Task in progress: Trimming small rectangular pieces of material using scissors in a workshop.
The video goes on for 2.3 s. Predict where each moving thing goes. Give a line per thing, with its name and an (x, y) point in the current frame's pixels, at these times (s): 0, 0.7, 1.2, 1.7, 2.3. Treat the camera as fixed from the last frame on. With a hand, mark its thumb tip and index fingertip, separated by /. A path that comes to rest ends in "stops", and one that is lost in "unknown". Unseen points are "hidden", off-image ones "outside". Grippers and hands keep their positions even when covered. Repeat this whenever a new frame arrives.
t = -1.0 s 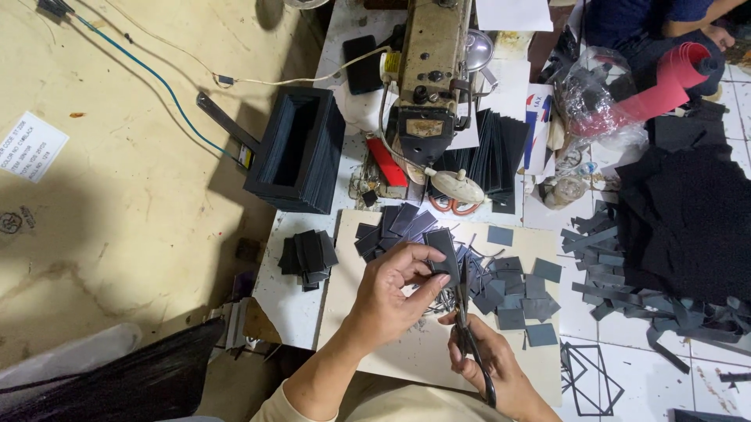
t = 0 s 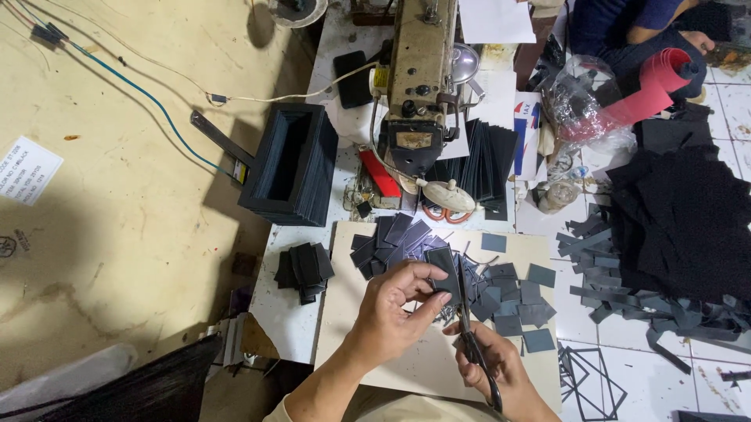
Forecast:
small dark rectangular piece of material: (444, 275) (447, 282) (448, 283) (449, 285) (454, 291)
left hand: (446, 301)/(443, 278) (446, 307)/(448, 284) (446, 308)/(448, 285) (449, 311)/(449, 288) (451, 317)/(453, 293)

